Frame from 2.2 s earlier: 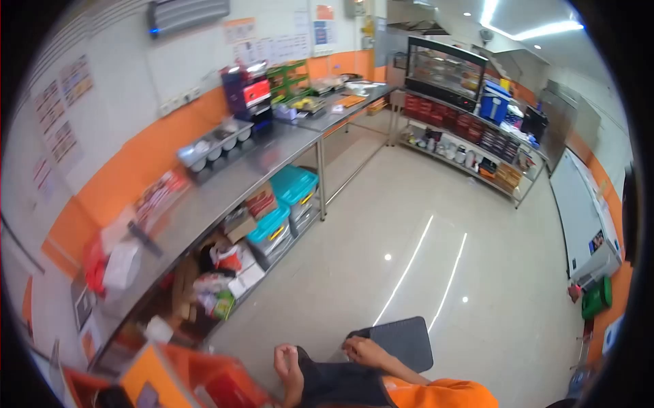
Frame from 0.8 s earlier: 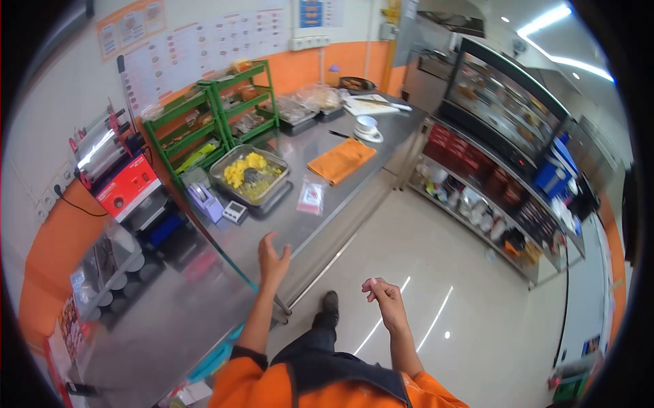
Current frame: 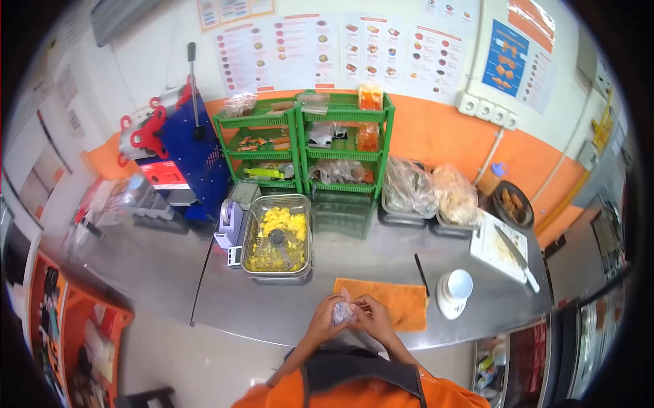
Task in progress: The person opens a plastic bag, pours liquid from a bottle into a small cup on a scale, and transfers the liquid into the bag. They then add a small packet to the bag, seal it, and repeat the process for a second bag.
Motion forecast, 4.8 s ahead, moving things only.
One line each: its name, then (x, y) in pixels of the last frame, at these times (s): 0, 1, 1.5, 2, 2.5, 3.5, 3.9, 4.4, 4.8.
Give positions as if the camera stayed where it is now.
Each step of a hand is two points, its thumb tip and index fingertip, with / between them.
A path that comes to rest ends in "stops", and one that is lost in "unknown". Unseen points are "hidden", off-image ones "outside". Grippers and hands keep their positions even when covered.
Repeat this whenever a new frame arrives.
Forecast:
labelled pack of plastic bags: (342, 311) (393, 299) (391, 299) (397, 302) (404, 293) (431, 299) (426, 308) (426, 301) hidden
left hand: (348, 320)/(344, 300) (401, 304)/(396, 289) (395, 307)/(393, 281) (403, 312)/(402, 283) (407, 303)/(404, 277) (434, 287)/(434, 275) (446, 306)/(451, 291) (450, 304)/(449, 304) (435, 304)/(432, 305)
right hand: (352, 307)/(353, 304) (407, 294)/(400, 289) (405, 301)/(399, 295) (400, 306)/(401, 303) (412, 295)/(416, 293) (468, 297)/(473, 290) (445, 312)/(447, 311) (439, 309)/(440, 311) (435, 308)/(438, 314)

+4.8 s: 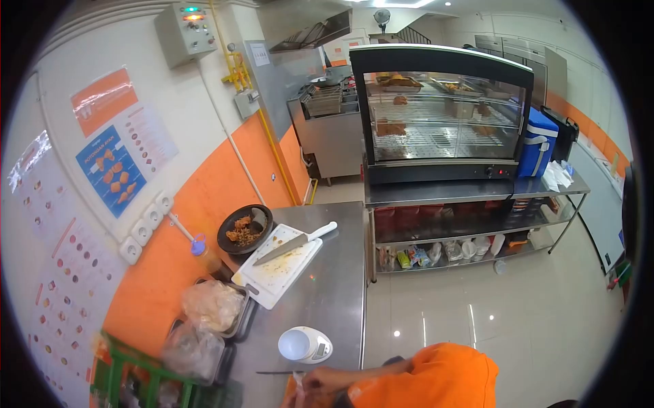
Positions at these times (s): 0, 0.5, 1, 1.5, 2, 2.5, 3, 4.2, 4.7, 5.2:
small clear zip bag: (298, 384) (300, 387) (302, 375) (389, 291) (444, 211) (446, 208) hidden (349, 389) (315, 375) (280, 338)
left hand: (301, 392)/(303, 391) (302, 396)/(304, 391) (296, 385)/(299, 381) (388, 292)/(387, 293) (445, 214)/(441, 217) (447, 213)/(443, 214) (444, 226)/(441, 229) (353, 403)/outside (310, 383)/(292, 390) (282, 337)/(269, 337)
right hand: (305, 395)/(313, 390) (308, 396)/(314, 395) (307, 390)/(313, 386) (398, 293)/(396, 291) (450, 214)/(448, 215) (449, 213)/(447, 211) (445, 224)/(443, 222) (351, 373)/(349, 367) (314, 366)/(314, 358) (272, 323)/(276, 323)

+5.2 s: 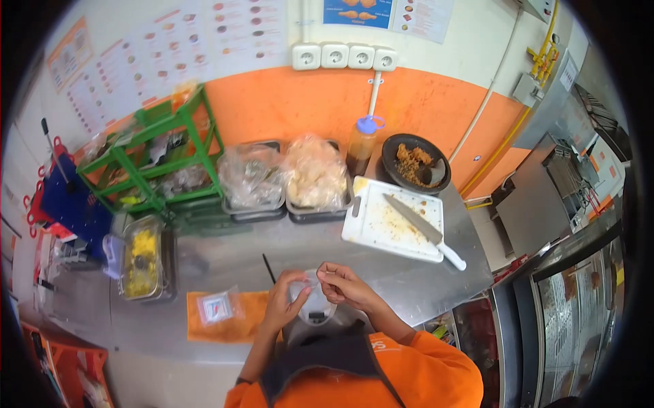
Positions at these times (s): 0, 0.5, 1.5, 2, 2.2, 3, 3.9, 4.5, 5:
small clear zip bag: (308, 289) (280, 282) (261, 256) (270, 262) (270, 267) (289, 305) (268, 335) (270, 333) (271, 324)
sauce squeeze bottle with purple cap: (361, 146) (361, 146) (369, 127) (344, 209) (340, 221) (385, 269) stops
left hand: (310, 288)/(303, 276) (275, 278)/(269, 274) (264, 258)/(254, 234) (294, 275)/(277, 233) (290, 280)/(276, 239) (301, 295)/(295, 288) (268, 323)/(265, 312) (267, 321)/(267, 311) (269, 309)/(268, 303)
right hand: (322, 273)/(324, 278) (376, 120)/(378, 110) (354, 139)/(374, 108) (348, 229)/(341, 183) (349, 243)/(338, 199) (363, 286)/(399, 267) (328, 325)/(345, 300) (321, 321)/(342, 298) (322, 320)/(342, 295)

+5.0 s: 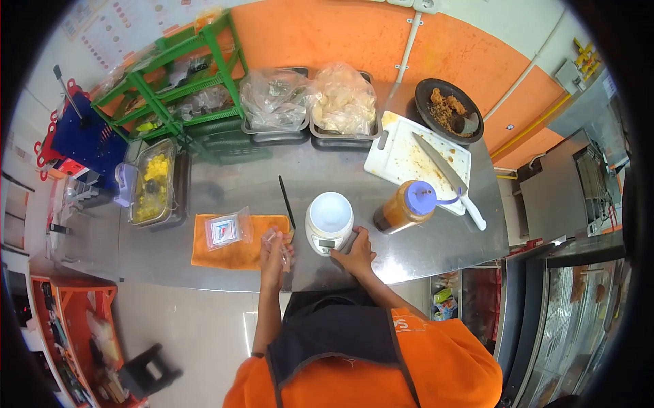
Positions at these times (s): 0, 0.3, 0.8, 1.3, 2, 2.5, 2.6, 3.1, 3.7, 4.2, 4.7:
small clear zip bag: (278, 250) (295, 244) (293, 241) (277, 242) (271, 248) (312, 249) (317, 252) (325, 250) (328, 247) (330, 242) (297, 222)
sauce squeeze bottle with purple cap: (405, 207) (405, 207) (405, 207) (405, 207) (384, 248) (369, 268) (371, 274) (407, 277) (409, 267) (377, 267) (402, 245)
left hand: (278, 233)/(278, 226) (303, 231)/(302, 225) (295, 230)/(295, 224) (269, 226)/(283, 224) (267, 242)/(278, 239) (305, 267)/(315, 246) (310, 279)/(321, 254) (325, 282)/(341, 240) (326, 273)/(342, 235) (327, 262)/(344, 232) (259, 200)/(310, 183)
right hand: (332, 252)/(357, 229) (333, 254)/(356, 218) (334, 256)/(365, 221) (363, 244)/(391, 242) (355, 250)/(398, 248) (361, 285)/(392, 262) (371, 291)/(390, 266) (414, 287)/(395, 264) (414, 276)/(386, 254) (377, 287)/(395, 253) (379, 243)/(424, 242)

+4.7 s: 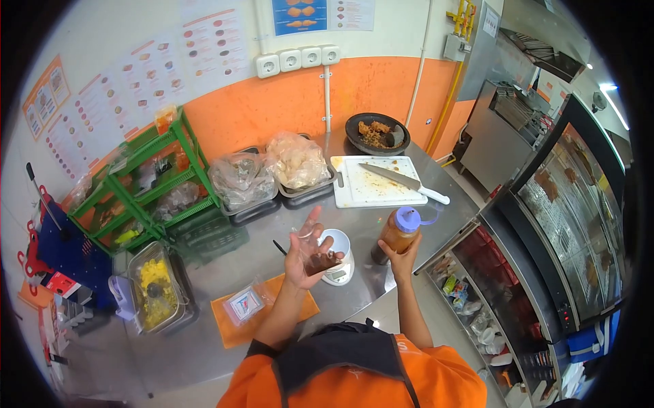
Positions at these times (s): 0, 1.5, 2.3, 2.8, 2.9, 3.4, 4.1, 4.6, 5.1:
small clear zip bag: (316, 253) (334, 245) stops
sauce squeeze bottle with purple cap: (398, 235) (395, 232) (394, 233) (374, 210) (373, 209) (370, 206) (372, 203) (372, 199) (372, 197)
left hand: (290, 234)/(320, 210) (275, 289)/(278, 267) (279, 281)/(277, 271) (298, 274)/(295, 266) (294, 278)/(290, 270) (288, 283)/(284, 275) unknown
right hand: (381, 243)/(411, 226) (341, 244)/(339, 236) (374, 246)/(412, 226) (382, 224)/(375, 194) (383, 222)/(372, 193) (379, 217)/(361, 193) (378, 212)/(360, 192) (378, 208)/(358, 191) (378, 202)/(358, 192)

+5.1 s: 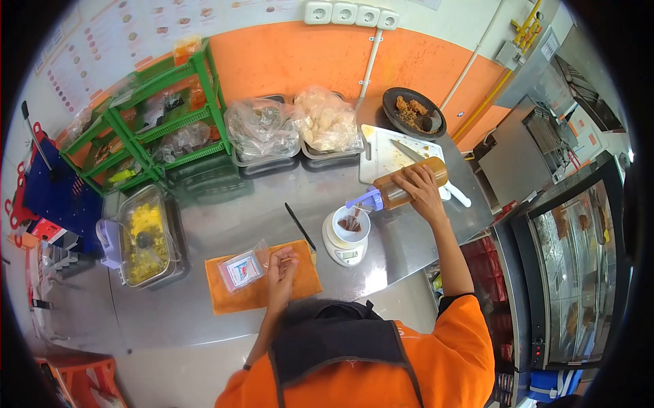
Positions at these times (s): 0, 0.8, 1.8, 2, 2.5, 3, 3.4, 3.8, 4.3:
small clear zip bag: (350, 221) (350, 221) (358, 230) (352, 244) (349, 259) (349, 263) (357, 267) (355, 267) (338, 263)
sauce squeeze bottle with purple cap: (407, 185) (425, 207) stops
right hand: (411, 191)/(395, 175) (407, 216)/(438, 197) (369, 229)/(371, 226) (390, 246)/(391, 243) (386, 267)/(389, 262) (384, 272)/(385, 266) (374, 271)/(378, 265) (366, 266)/(368, 264) (340, 263)/(344, 261)

